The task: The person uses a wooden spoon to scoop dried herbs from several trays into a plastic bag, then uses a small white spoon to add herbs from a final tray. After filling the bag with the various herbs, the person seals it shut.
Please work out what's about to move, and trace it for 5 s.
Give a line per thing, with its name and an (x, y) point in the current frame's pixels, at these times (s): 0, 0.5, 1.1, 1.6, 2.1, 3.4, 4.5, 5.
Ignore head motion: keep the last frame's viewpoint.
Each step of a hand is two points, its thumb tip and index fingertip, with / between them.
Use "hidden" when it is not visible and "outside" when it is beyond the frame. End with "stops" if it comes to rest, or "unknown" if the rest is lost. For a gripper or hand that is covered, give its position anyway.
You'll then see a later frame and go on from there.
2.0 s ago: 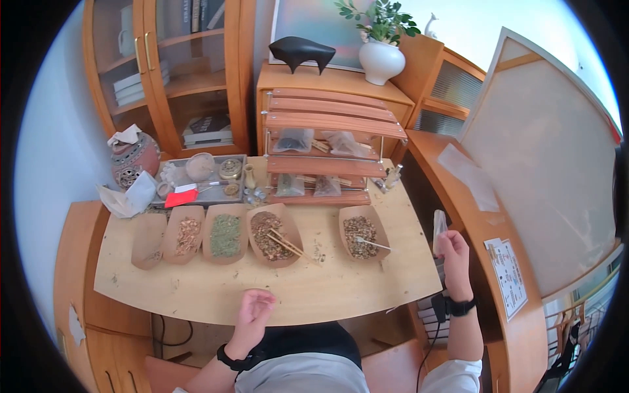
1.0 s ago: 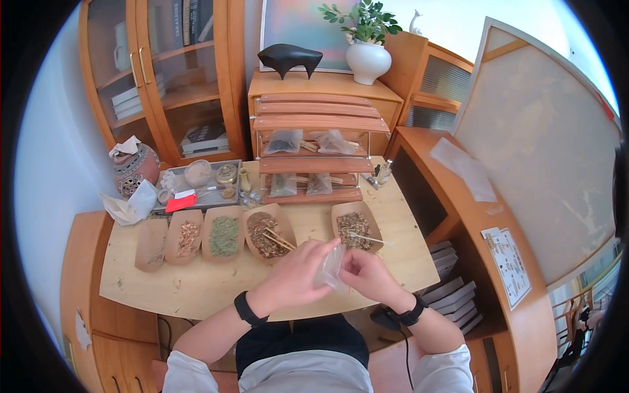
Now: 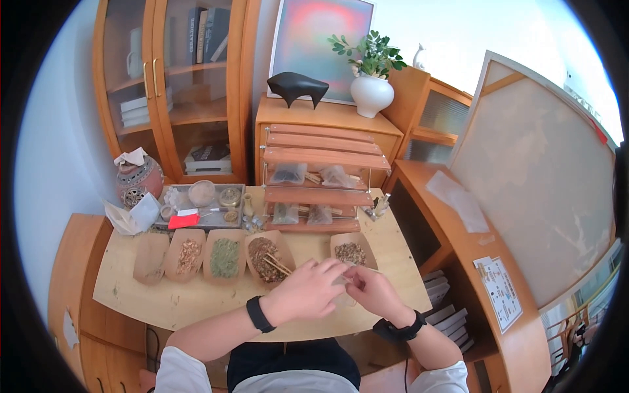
clear plastic bag: (345, 281) (327, 287) (237, 265) (237, 271) (237, 272) (282, 221) (303, 246) (306, 249)
small white spoon: (362, 267) (362, 267) (362, 267) (362, 267) (362, 267) (331, 268) (342, 257) (346, 260)
wooden tongs: (278, 264) (278, 264) (278, 264) (277, 268) (263, 252) stops
left hand: (332, 303)/(331, 293) (338, 305)/(322, 252) (252, 269)/(231, 244) (251, 278)/(229, 252) (253, 279)/(229, 252) (294, 235)/(280, 209) (302, 258)/(297, 231) (304, 262)/(299, 234)
right hand: (351, 284)/(351, 276) (339, 278)/(336, 271) (308, 287)/(315, 267) (283, 287)/(291, 264) (290, 289)/(298, 268) (332, 277)/(338, 268) (353, 254)/(353, 256) (355, 258)/(353, 265)

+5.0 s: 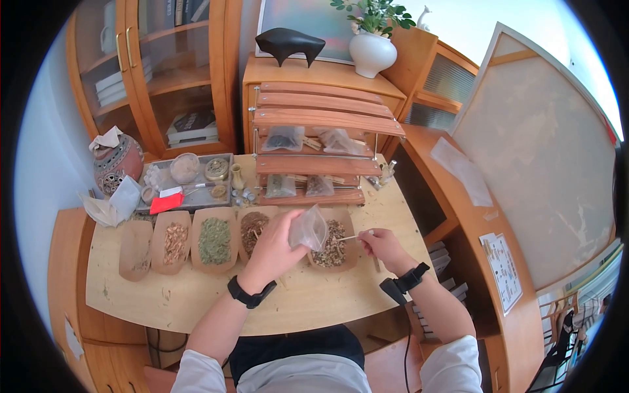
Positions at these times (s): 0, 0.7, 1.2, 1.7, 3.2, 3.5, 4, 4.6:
clear plastic bag: (309, 230) (310, 232) (313, 233) (291, 222) (307, 231) stops
small white spoon: (351, 237) (354, 228) (348, 224) (359, 225) (343, 220) (359, 223) (350, 237) (354, 224)
left hand: (307, 245)/(300, 212) (312, 248)/(302, 212) (316, 249)/(304, 215) (297, 229)/(286, 203) (317, 248)/(299, 211) stops
right hand: (361, 235)/(359, 243) (372, 227)/(368, 233) (367, 219)/(364, 227) (375, 222)/(371, 228) (366, 214)/(360, 224) (378, 220)/(372, 226) (362, 234)/(358, 241) (372, 222)/(366, 230)

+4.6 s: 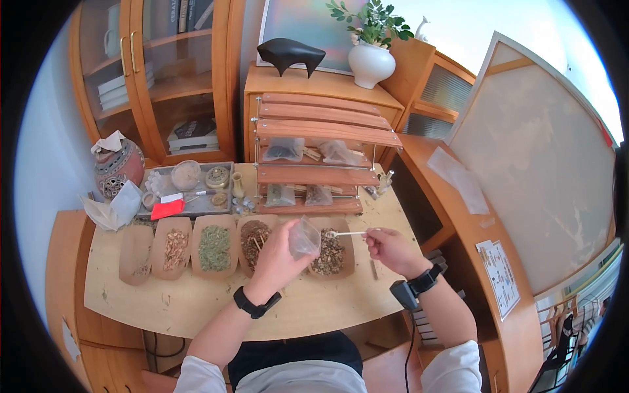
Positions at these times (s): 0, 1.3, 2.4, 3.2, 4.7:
small white spoon: (352, 233) (341, 247) (352, 227) (340, 243) (343, 247)
right hand: (370, 231)/(364, 238) (355, 244)/(351, 250) (368, 226)/(363, 230) (356, 241)/(350, 248) (356, 244)/(352, 252)

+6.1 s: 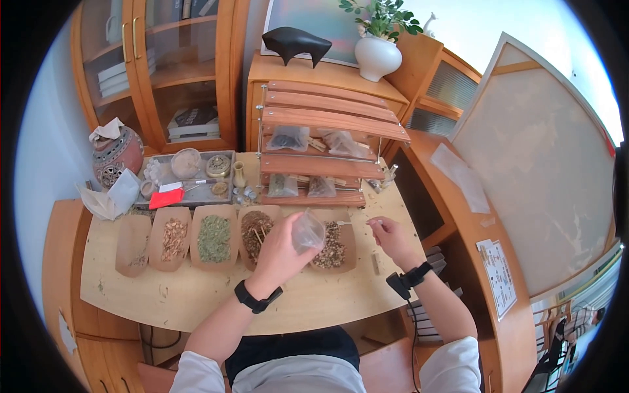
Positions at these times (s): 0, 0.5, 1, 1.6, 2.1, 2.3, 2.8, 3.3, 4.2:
small white spoon: (357, 223) (344, 238) (354, 229) (360, 218) (343, 240) (342, 240) (352, 219) (363, 238) (358, 223)
right hand: (372, 223)/(367, 227) (359, 236)/(354, 243) (372, 227)/(365, 232) (381, 216)/(374, 223) (360, 237)/(356, 244) (358, 237)/(353, 244) (373, 217)/(366, 225) (381, 232)/(376, 238) (376, 222)/(368, 228)

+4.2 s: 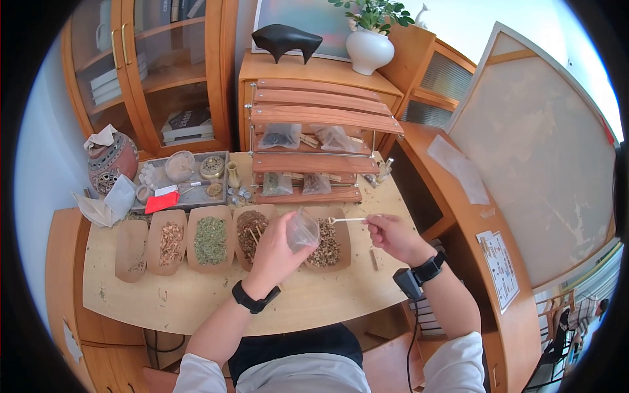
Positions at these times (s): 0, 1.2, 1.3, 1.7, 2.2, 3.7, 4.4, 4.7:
clear plastic bag: (303, 231) (302, 230) (302, 230) (304, 232) (272, 210) (220, 242) (255, 229) (225, 237)
small white spoon: (354, 219) (338, 235) (342, 231) (343, 215) (338, 222) (285, 248) (295, 246) (285, 248)
wooden tongs: (255, 234) (255, 234) (255, 234) (255, 234) (255, 234) (269, 249) (323, 238) (287, 233)
right hand: (372, 217)/(364, 224) (354, 232)/(349, 238) (359, 229)/(353, 235) (365, 211)/(358, 219) (367, 216)/(356, 227) (280, 269)/(279, 243) (340, 256)/(342, 255) (304, 247)/(310, 247)

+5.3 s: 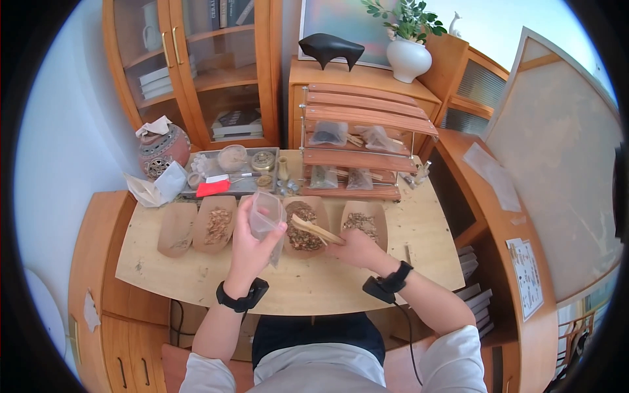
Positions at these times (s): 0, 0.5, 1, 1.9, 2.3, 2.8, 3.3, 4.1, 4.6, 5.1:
clear plastic bag: (266, 218) (262, 217) (276, 215) (259, 224) (270, 226) (320, 215) (347, 211) (335, 223) stops
small white spoon: (314, 240) (301, 247) (304, 258) (318, 217) (328, 204) stops
wooden tongs: (316, 231) (304, 238) (341, 239) (323, 197) (316, 180) (377, 224) (375, 239) (384, 229) (393, 236) (379, 235)
left hand: (283, 226)/(259, 198) (278, 226)/(253, 197) (293, 224)/(266, 194) (274, 233)/(248, 206) (284, 235)/(260, 207) (333, 230)/(310, 198) (362, 223)/(343, 191) (348, 235)/(331, 203) (349, 239)/(334, 207) (350, 239)/(336, 207)
right hand: (328, 249)/(339, 251) (308, 258)/(318, 267) (357, 253)/(358, 251) (335, 211)/(344, 212) (323, 191)/(330, 186) (392, 227)/(395, 227) (387, 244)/(391, 241) (394, 235)/(400, 240) (405, 241)/(407, 242) (393, 240)/(397, 246)

